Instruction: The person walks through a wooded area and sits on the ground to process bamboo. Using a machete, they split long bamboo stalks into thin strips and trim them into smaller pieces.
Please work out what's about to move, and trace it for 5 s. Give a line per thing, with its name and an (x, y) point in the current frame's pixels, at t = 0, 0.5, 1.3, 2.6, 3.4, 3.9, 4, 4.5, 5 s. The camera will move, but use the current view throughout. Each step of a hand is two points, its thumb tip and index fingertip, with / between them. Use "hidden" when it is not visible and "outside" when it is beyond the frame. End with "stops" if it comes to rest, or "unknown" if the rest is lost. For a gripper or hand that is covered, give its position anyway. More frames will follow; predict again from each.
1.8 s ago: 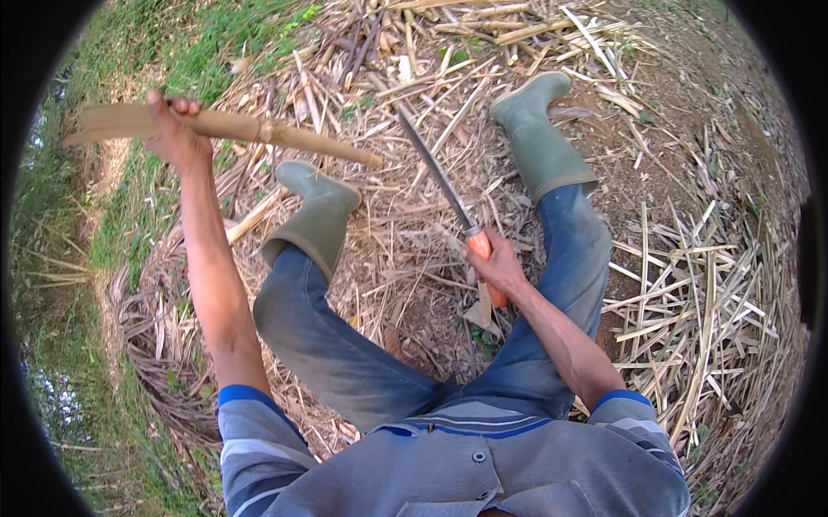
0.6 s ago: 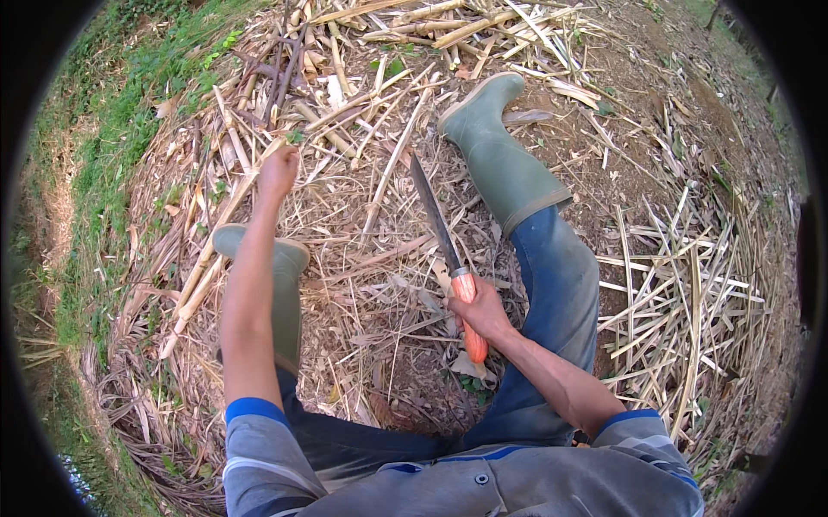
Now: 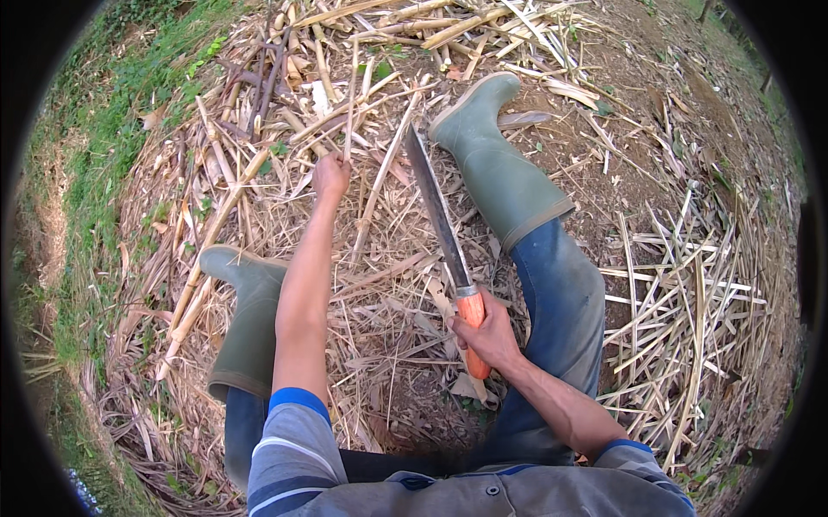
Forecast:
machete with orange handle: (454, 258) (440, 255) (438, 248) (314, 245) (298, 241) (305, 238) (320, 241) (320, 230) (359, 221)
short bamboo strip: (351, 103) (257, 156) (282, 217) (302, 217) (319, 200) (315, 192) (321, 185) (286, 289) (315, 241)
left hand: (349, 163)/(342, 163) (323, 225)/(314, 217) (343, 244)/(326, 230) (359, 248)/(354, 242) (361, 237)/(352, 235) (356, 235)/(348, 233) (359, 230)/(350, 227) (247, 277)/(232, 272) (62, 176)/(58, 152)
right hand: (451, 322)/(458, 302) (444, 326)/(449, 306) (448, 315)/(452, 294) (380, 341)/(389, 261) (363, 320)/(371, 246) (382, 333)/(392, 259) (390, 316)/(393, 251) (395, 325)/(399, 251) (402, 277)/(417, 240)

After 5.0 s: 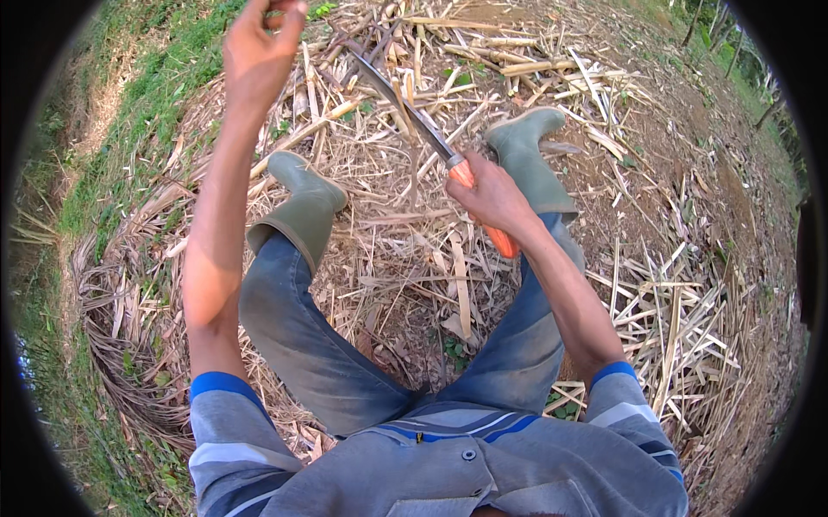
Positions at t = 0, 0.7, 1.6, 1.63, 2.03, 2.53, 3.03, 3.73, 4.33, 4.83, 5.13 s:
machete with orange handle: (437, 141) (430, 127) (400, 202) (402, 205) (418, 238) (418, 234) (426, 257) (419, 262) stops
short bamboo strip: (411, 136) (389, 114) (364, 153) (366, 154) (353, 174) (348, 182) (359, 175) (338, 182) (551, 88) hidden hidden
long bamboo strip: (450, 140) (450, 140) (450, 140) (450, 140) (450, 140) (450, 140) (450, 140) (450, 140) (450, 140) (450, 140) (470, 133)
short bamboo sliver: hidden hidden (324, 137) (325, 137) (349, 145) (429, 145) hidden hidden hidden hidden hidden
left hand: (301, 10)/outside (275, 104)/(272, 94) (360, 144)/(360, 139) (360, 144)/(360, 139) (353, 146)/(354, 141) (329, 149)/(336, 143) (368, 159)/(377, 151) (296, 135)/(309, 133) (352, 172)/(348, 160) (377, 193)/(379, 181) (416, 171)/(420, 168)
right hand: (452, 181)/(466, 169) (443, 170)/(458, 161) (406, 235)/(419, 223) (407, 237)/(420, 225) (430, 268)/(438, 254) (420, 265)/(425, 259) (407, 206)/(412, 200) (415, 190)/(402, 206) (547, 67)/(547, 79) (443, 301)/(452, 275) (430, 316)/(439, 282)

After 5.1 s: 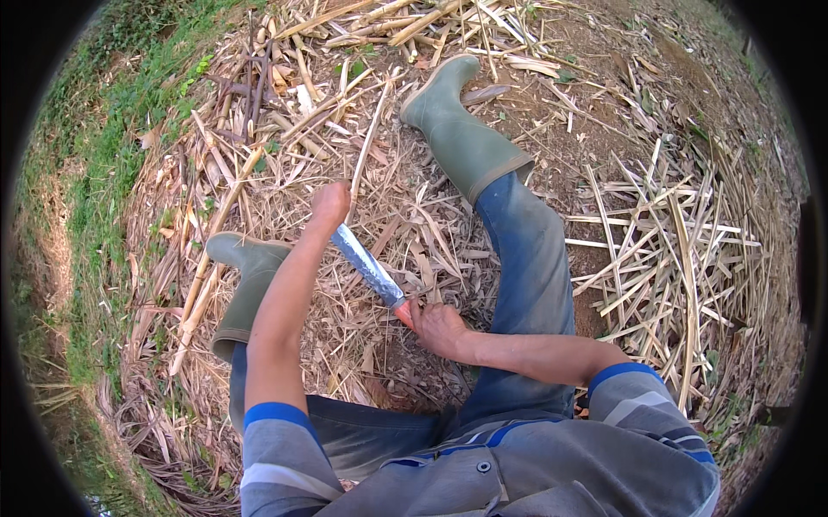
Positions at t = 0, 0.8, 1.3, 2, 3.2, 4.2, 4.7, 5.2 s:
machete with orange handle: (384, 287) (396, 263) (370, 192) (261, 136) (246, 93) (329, 204) (345, 222) (343, 218)
long bamboo strip: (369, 136) (273, 135) (262, 148) (288, 157) (270, 122) (274, 176) (267, 190) (257, 191)
left hand: (344, 192)/(347, 185) (292, 144)/(290, 140) (302, 198)/(294, 196) (318, 207)/(310, 205) (318, 191)/(305, 184) (213, 137)/(216, 133) (194, 161)/(194, 160) (189, 171)/(190, 170)
right hand: (425, 332)/(418, 296) (420, 310)/(420, 305) (426, 270)/(421, 244) (298, 196)/(315, 171) (296, 182)/(326, 156) (364, 242)/(381, 224) (370, 252)/(379, 250) (383, 260)/(379, 252)

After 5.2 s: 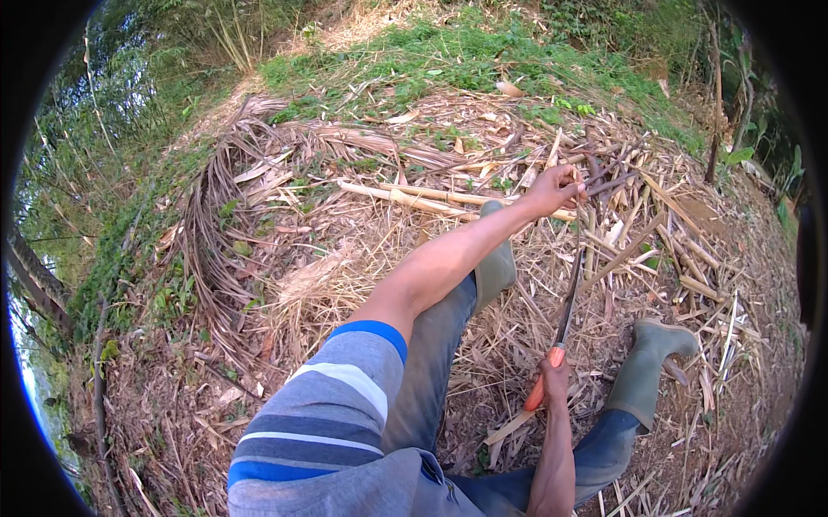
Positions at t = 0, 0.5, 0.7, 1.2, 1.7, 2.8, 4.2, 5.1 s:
machete with orange handle: (565, 317) (561, 324) (568, 325) (566, 338) (562, 343) (562, 305) (541, 366) (548, 333)
long bamboo strip: (578, 246) (581, 247) (583, 260) (591, 268) (596, 270) (568, 250) (561, 245) (554, 242)
thin pale bamboo strip: (621, 256) (597, 242) (601, 263) (602, 270) (612, 275) (642, 346) stops
left hand: (585, 187)/(584, 186) (600, 190)/(602, 189) (597, 196)/(598, 197) (618, 215)/(617, 215) (619, 219)/(619, 216) (566, 192)/(573, 189) (564, 180)/(563, 171) (559, 183)/(558, 181)
right hand: (543, 360)/(546, 355) (545, 362)/(554, 356) (544, 364)/(548, 362) (550, 370)/(555, 368) (550, 369)/(556, 366) (540, 357)/(550, 351) (525, 392)/(537, 389) (527, 373)/(535, 367)

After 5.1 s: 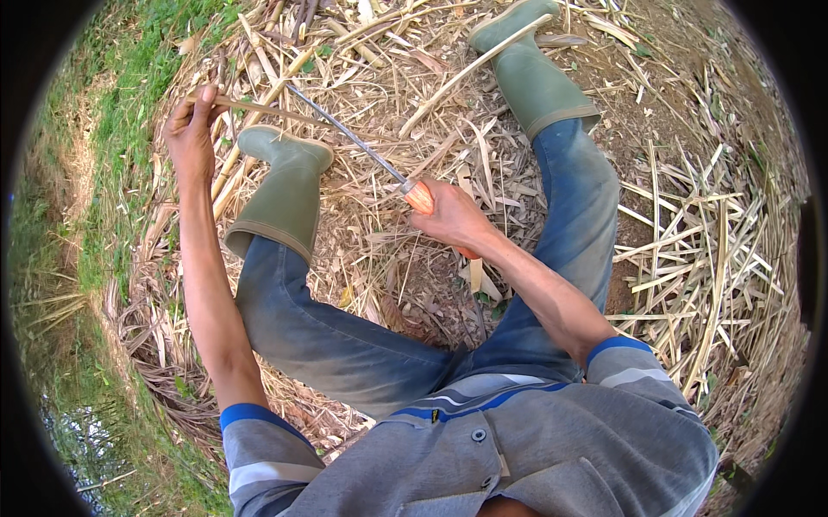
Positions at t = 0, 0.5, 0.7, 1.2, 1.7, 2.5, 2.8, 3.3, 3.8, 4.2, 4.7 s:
machete with orange handle: (384, 164) (413, 174) (430, 173) (362, 171) (358, 172) (426, 180) (429, 166) (412, 125) (414, 61) (420, 53) (468, 23)
long bamboo strip: (278, 112) (281, 110) (286, 113) (294, 114) (292, 123) (284, 112) (239, 107) (294, 123) (342, 2) outside (431, 4)
left hand: (208, 88)/(213, 83) (203, 91)/(206, 87) (206, 89)/(207, 88) (209, 85)/(207, 92) (200, 102)/(195, 108) (201, 89)/(199, 99) (146, 100)/(151, 107) (187, 73)/(204, 77) (398, 102)/(409, 109) (351, 83)/(364, 97) (377, 100)/(382, 122)
right hand: (414, 218)/(416, 199) (438, 219)/(446, 202) (447, 214)/(457, 201) (392, 224)/(396, 201) (404, 229)/(408, 205) (443, 223)/(454, 208) (434, 216)/(442, 204) (409, 184)/(420, 174) (392, 125)/(407, 107) (450, 137)/(468, 103) (539, 83)/(546, 61)

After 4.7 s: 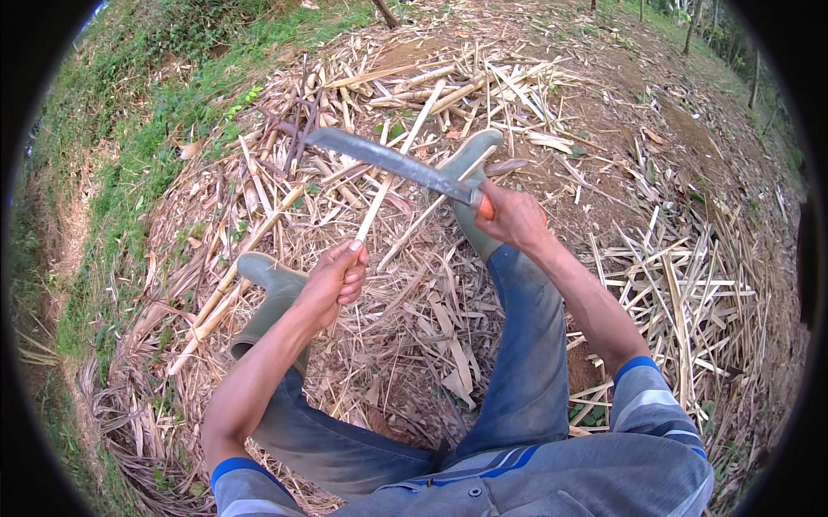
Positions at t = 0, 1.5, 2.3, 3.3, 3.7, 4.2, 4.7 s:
machete with orange handle: (424, 174) (525, 139) (449, 159) (492, 159) (524, 165) (472, 172) (462, 184)
long bamboo strip: (397, 165) (388, 189) (382, 228) (414, 223) (368, 203) (385, 237) (339, 206)
left hand: (360, 245)/(364, 262) (362, 257)/(377, 262) (364, 257)/(386, 244) (374, 264)/(386, 255) (347, 256)/(353, 242) (364, 275)/(369, 261) (348, 237)/(350, 228)
right hand: (481, 216)/(485, 197) (546, 188)/(554, 178) (500, 202)/(502, 183) (524, 192)/(528, 181) (535, 207)/(541, 200) (505, 211)/(510, 199) (476, 238)/(482, 236)

